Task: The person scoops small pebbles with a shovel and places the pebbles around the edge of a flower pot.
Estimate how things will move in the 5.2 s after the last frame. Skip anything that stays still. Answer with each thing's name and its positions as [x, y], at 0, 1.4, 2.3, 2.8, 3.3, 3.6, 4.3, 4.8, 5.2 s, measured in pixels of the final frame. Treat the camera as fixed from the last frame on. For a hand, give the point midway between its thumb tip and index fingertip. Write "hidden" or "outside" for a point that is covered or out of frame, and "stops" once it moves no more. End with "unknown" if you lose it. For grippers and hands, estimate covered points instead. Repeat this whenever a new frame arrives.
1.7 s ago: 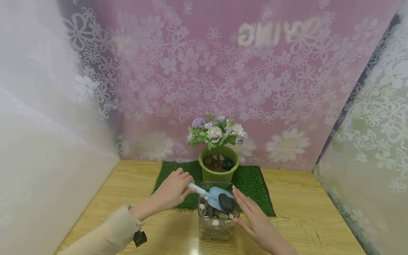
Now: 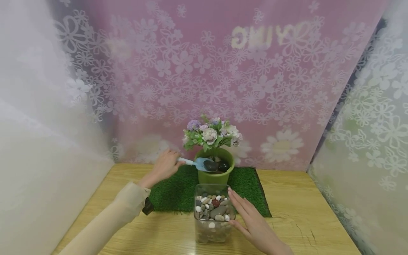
small light blue shovel: [200, 164] [195, 160] [198, 178] [204, 192] [211, 194] [213, 195] [208, 197] stops
left hand: [188, 161] [183, 158] [186, 173] [195, 181] [206, 181] [210, 179] [202, 183] stops

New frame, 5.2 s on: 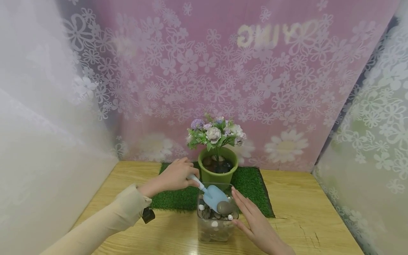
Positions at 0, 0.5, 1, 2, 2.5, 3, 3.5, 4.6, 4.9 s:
small light blue shovel: [211, 196] [214, 200] [210, 197] [208, 195] [200, 176] [196, 159] [198, 156] [200, 153] [201, 151]
large grey-brown pebble: [225, 208] [227, 212] [227, 207] [225, 202] [215, 181] [210, 163] [210, 159] stops
left hand: [203, 184] [206, 188] [201, 187] [198, 187] [189, 171] [186, 156] [190, 151] [195, 143] [197, 141]

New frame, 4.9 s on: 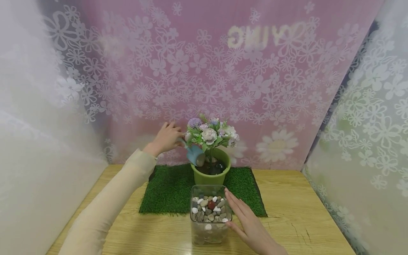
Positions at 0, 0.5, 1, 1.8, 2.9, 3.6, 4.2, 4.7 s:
small light blue shovel: [193, 153] [194, 153] [186, 155] [184, 167] [200, 201] [204, 202] stops
large grey-brown pebble: [201, 160] [204, 169] stops
left hand: [189, 143] [189, 143] [178, 149] [173, 164] [195, 185] [204, 186] [200, 190] [199, 189]

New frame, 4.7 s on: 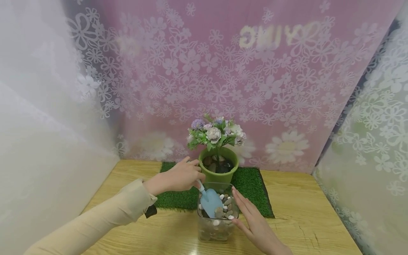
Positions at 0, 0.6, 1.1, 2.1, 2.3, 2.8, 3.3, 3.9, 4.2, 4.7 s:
small light blue shovel: [210, 200] [209, 202] [213, 203] [213, 201] [212, 200] [203, 193] [196, 180] [196, 164] [199, 161] [205, 158]
scoopful of small mixed pebbles: hidden hidden [223, 211] [225, 211] [226, 209] [217, 198] [211, 184] [209, 166] [211, 163] [215, 162]
left hand: [207, 186] [208, 189] [208, 190] [206, 194] [205, 193] [194, 188] [187, 177] [188, 163] [192, 159] [203, 156]

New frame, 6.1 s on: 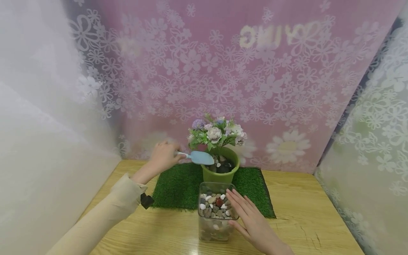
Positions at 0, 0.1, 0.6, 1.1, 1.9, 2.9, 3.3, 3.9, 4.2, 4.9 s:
small light blue shovel: [198, 157] [198, 160] [208, 182] [215, 200] [218, 198] [215, 203] [215, 203] [216, 203] [214, 201] [202, 176]
few white and tan pebbles: hidden hidden hidden hidden hidden [231, 214] [231, 213] [231, 214] [231, 210] [217, 180]
left hand: [190, 156] [189, 159] [198, 175] [210, 188] [213, 187] [207, 195] [204, 194] [203, 195] [200, 194] [188, 174]

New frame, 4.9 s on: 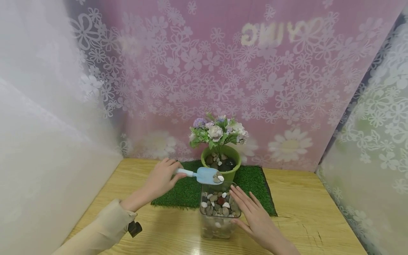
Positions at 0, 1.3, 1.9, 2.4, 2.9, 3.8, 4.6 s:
small light blue shovel: [203, 175] [219, 159] [213, 157] [208, 159] [207, 154] [209, 177] [213, 188]
few white and tan pebbles: [219, 178] [221, 164] [221, 164] [221, 164] [221, 164] [221, 164] hidden
left hand: [189, 173] [212, 156] [203, 153] [197, 156] [197, 150] [201, 167] [215, 173]

